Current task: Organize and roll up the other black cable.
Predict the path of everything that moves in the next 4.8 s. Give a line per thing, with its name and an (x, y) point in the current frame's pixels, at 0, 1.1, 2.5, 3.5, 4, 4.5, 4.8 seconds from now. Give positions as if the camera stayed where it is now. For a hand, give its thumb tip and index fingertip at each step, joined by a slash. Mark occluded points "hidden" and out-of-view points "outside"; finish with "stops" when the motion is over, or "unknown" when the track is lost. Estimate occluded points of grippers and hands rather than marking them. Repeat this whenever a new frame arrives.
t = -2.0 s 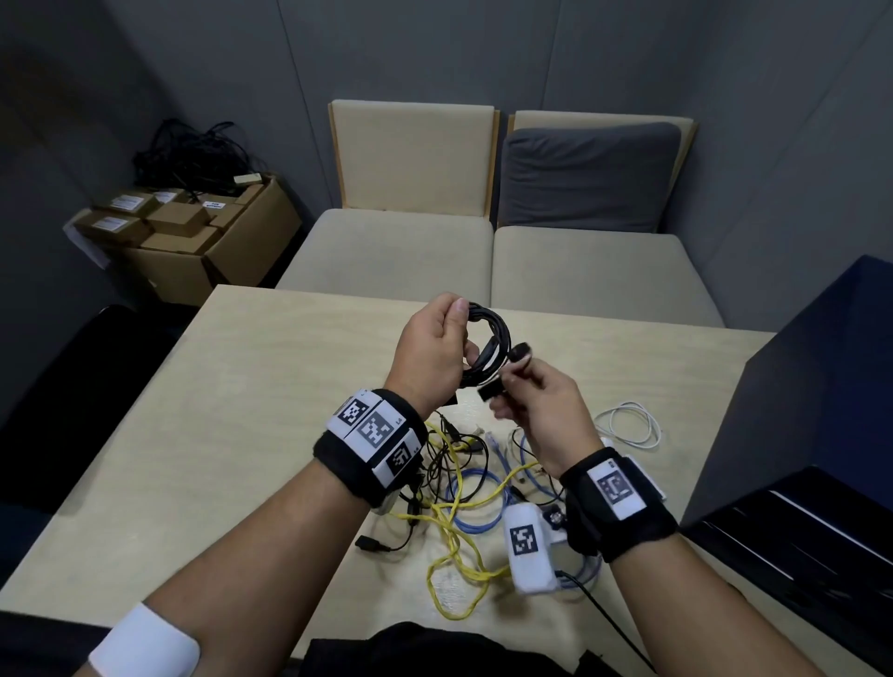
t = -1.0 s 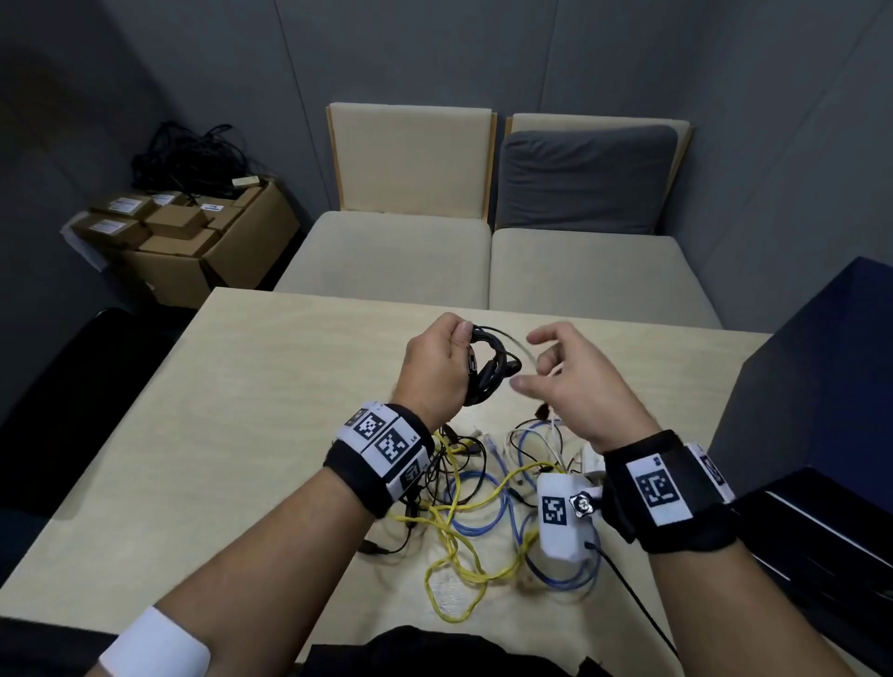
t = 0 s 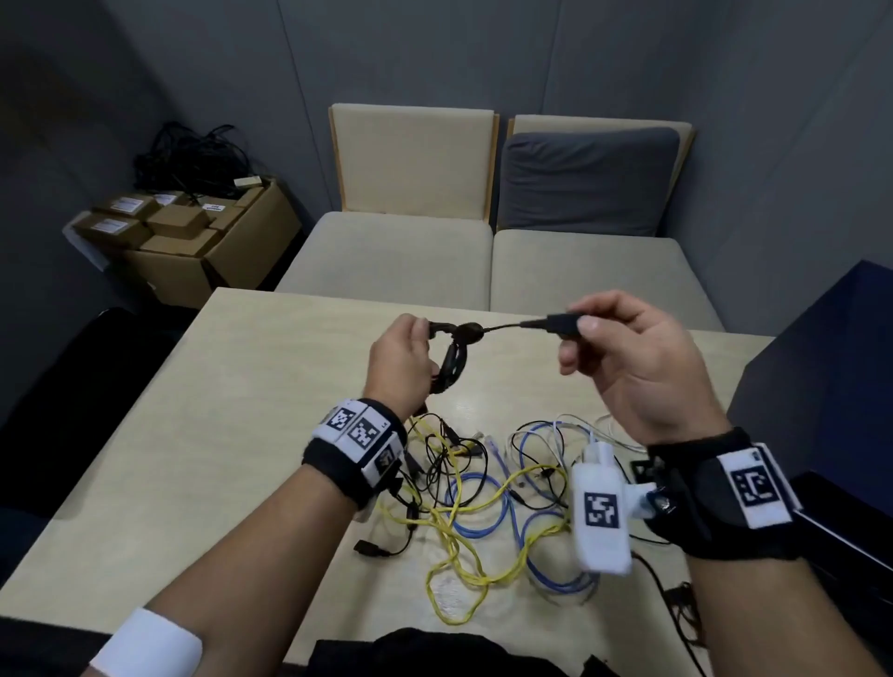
coiled black cable: (453, 355) (490, 356) (507, 355) (510, 361) (508, 370) (466, 348) (479, 358)
left hand: (420, 315)/(430, 337) (464, 311)/(477, 333) (489, 341)/(500, 321) (506, 345)/(513, 327) (492, 342)/(511, 333) (446, 326)/(459, 314) (463, 336)/(477, 323)
right hand: (573, 324)/(573, 316) (513, 349)/(507, 349) (522, 358)/(524, 343) (527, 369)/(541, 351) (522, 366)/(513, 348) (587, 348)/(574, 337) (525, 326)/(533, 316)

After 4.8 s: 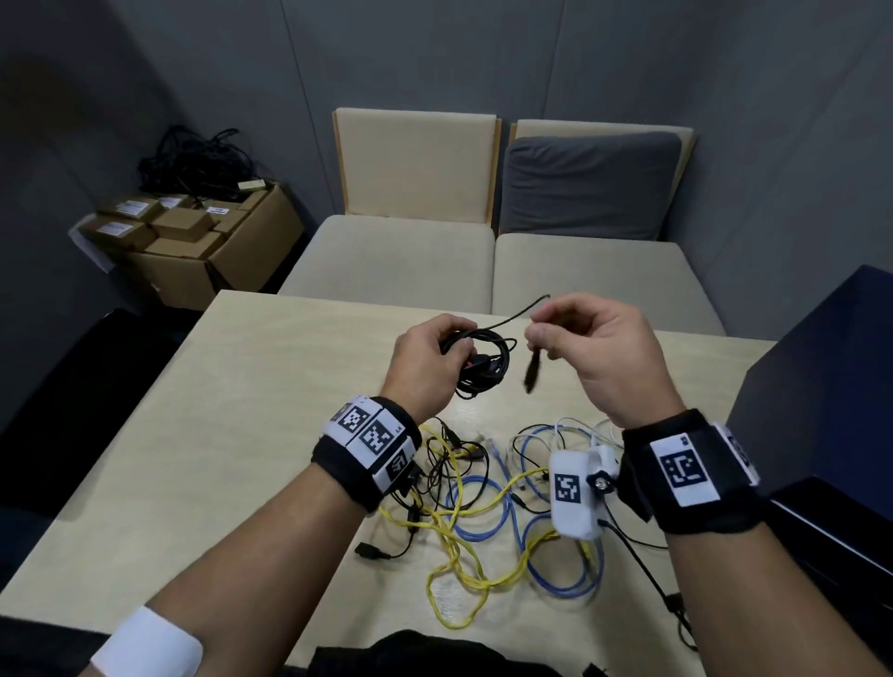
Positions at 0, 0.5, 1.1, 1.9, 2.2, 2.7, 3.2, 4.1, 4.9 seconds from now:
coiled black cable: (480, 362) (494, 368) (520, 367) (513, 391) (504, 396) (521, 389) (510, 396) (531, 374) (519, 403)
left hand: (465, 339)/(478, 327) (482, 342)/(492, 333) (498, 343)/(515, 331) (502, 367)/(515, 362) (498, 368)/(511, 364) (497, 362)/(519, 354) (507, 369)/(519, 360) (513, 356)/(526, 340) (508, 381)/(522, 373)
right hand: (526, 329)/(534, 319) (510, 331)/(513, 328) (515, 358)/(495, 360) (530, 335)/(528, 319) (504, 382)/(506, 366) (538, 318)/(533, 301) (521, 369)/(512, 358) (527, 378)/(503, 364) (566, 322)/(580, 315)

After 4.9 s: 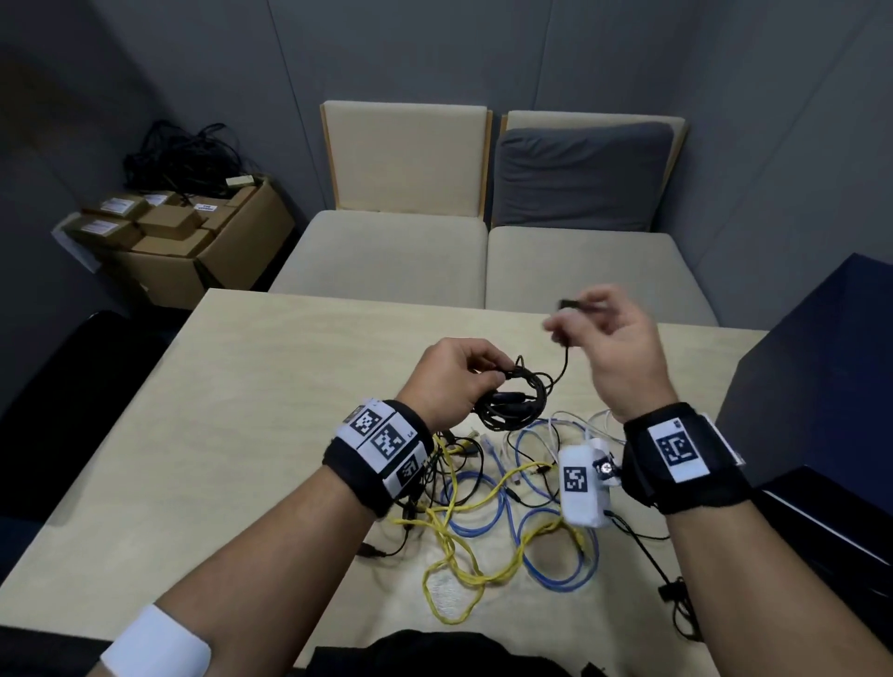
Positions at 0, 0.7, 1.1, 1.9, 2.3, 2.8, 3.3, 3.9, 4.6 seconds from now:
coiled black cable: (511, 399) (500, 394) (504, 394) (491, 388) (497, 388) (491, 368) (495, 373) (498, 391) (486, 352)
left hand: (500, 376)/(514, 369) (500, 372)/(501, 354) (499, 379)/(500, 357) (467, 361)/(479, 351) (457, 354)/(464, 342) (485, 340)/(472, 329) (504, 381)/(498, 350) (494, 397)/(502, 369) (472, 354)/(474, 336)
right hand: (557, 316)/(571, 309) (489, 380)/(516, 360) (487, 378)/(514, 363) (515, 361)/(507, 358) (517, 366)/(508, 367) (514, 350)/(502, 355) (500, 363)/(513, 371) (512, 359)/(504, 364) (578, 330)/(586, 330)

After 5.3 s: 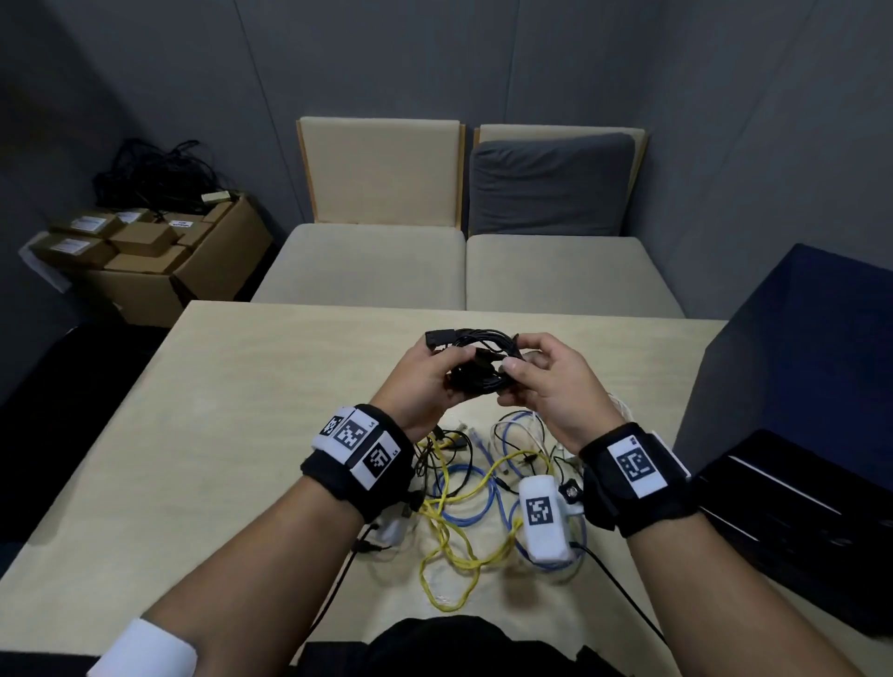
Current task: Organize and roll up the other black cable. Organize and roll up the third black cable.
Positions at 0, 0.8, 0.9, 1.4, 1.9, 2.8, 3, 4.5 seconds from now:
coiled black cable: (477, 360) (578, 558) (601, 580) (629, 608) (623, 602) stops
thin black splitter cable: (444, 461) (444, 461) (444, 461) (444, 461) (444, 461) (444, 461) (402, 459) (415, 349)
left hand: (473, 352)/(481, 338) (545, 535)/(551, 531) (568, 557)/(571, 555) (606, 584)/(594, 573) (594, 530)/(592, 519) (381, 459)/(387, 450) (379, 457)/(385, 447) (439, 439)/(444, 427)
right hand: (504, 362)/(507, 346) (595, 569)/(609, 544) (616, 591)/(628, 567) (649, 625)/(644, 599) (642, 564)/(650, 563) (433, 471)/(434, 464) (412, 457)/(408, 436) (456, 277)/(454, 265)

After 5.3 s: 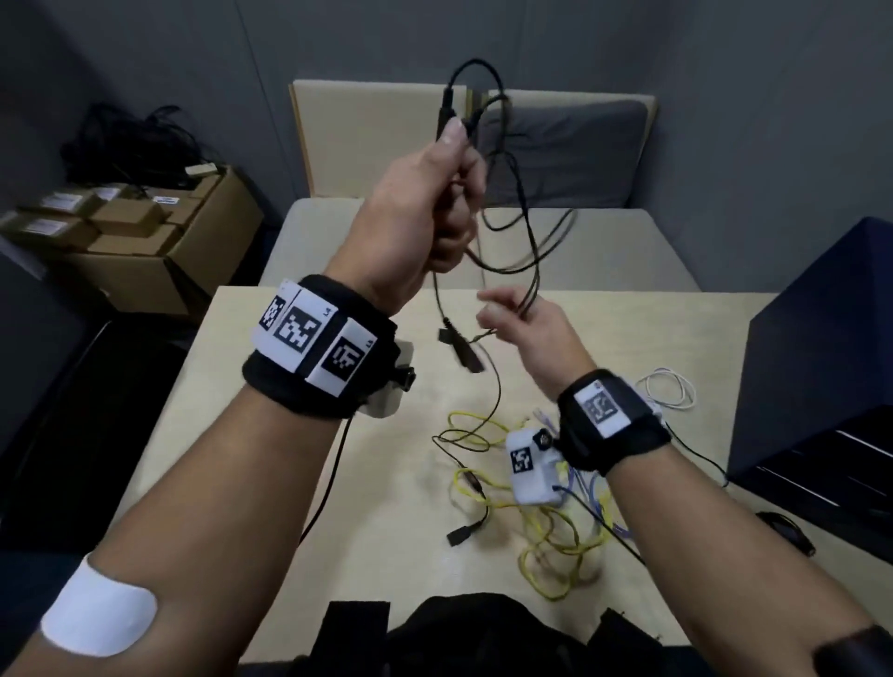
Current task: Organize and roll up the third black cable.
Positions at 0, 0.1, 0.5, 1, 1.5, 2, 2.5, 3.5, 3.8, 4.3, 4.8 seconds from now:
thin black splitter cable: (505, 216) (457, 205) (414, 200) (476, 348) (476, 286) (515, 256) (509, 290) (516, 246) (525, 201) (536, 265) (539, 355)
left hand: (449, 128)/(469, 193) (387, 139)/(416, 194) (271, 217)/(299, 248) (460, 299)/(479, 302) (427, 242)/(446, 263) (304, 254)/(329, 273) (176, 321)/(194, 312) (400, 264)/(392, 291) (360, 246)/(375, 275) (426, 344)/(372, 316) (461, 415)/(473, 395)
right hand: (487, 309)/(483, 298) (546, 252)/(534, 267) (726, 118)/(762, 106) (494, 339)/(487, 294) (447, 330)/(455, 309) (663, 216)/(642, 227) (824, 283)/(811, 270) (787, 82)/(771, 98) (829, 57)/(809, 114) (710, 210)/(697, 235) (660, 267)/(655, 278)

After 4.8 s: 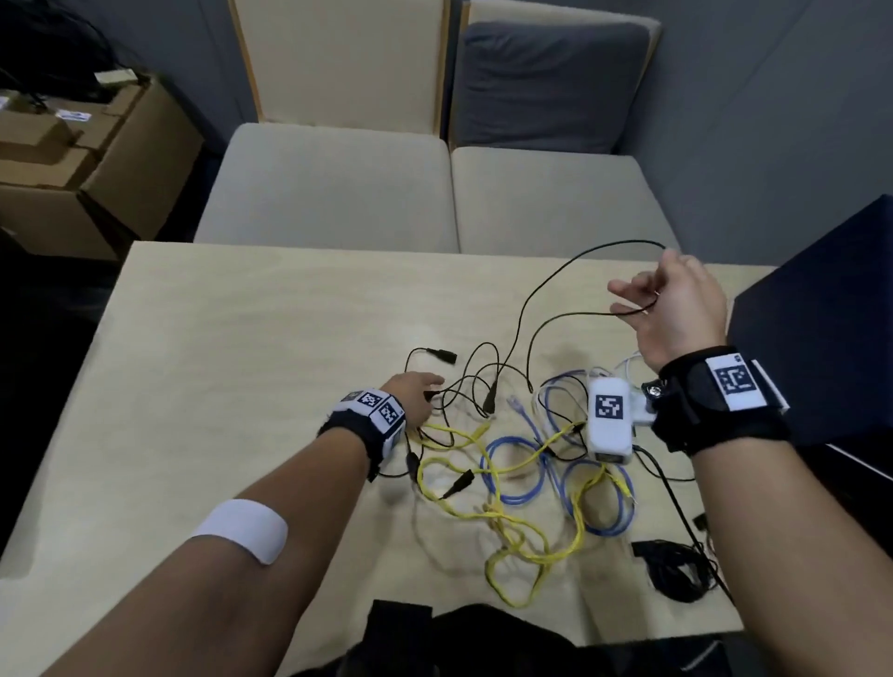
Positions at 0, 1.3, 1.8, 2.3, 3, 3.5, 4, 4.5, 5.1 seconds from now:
thin black splitter cable: (516, 342) (396, 92) (458, 284) (495, 391) (488, 262) (448, 289) (406, 328) (464, 313) (492, 294)
left hand: (427, 407)/(441, 382) outside (232, 92)/(246, 146) (476, 287)/(474, 306) (414, 282)/(433, 340) (379, 292)/(401, 235) (298, 247)/(288, 201) (407, 318)/(440, 302) (453, 363)/(492, 339)
right hand: (666, 255)/(660, 271) (560, 197)/(553, 222) (719, 145)/(704, 194) (501, 314)/(496, 249) (537, 223)/(518, 260) (480, 322)/(479, 335) (477, 370)/(463, 385) (499, 310)/(491, 323) (532, 213)/(542, 241)

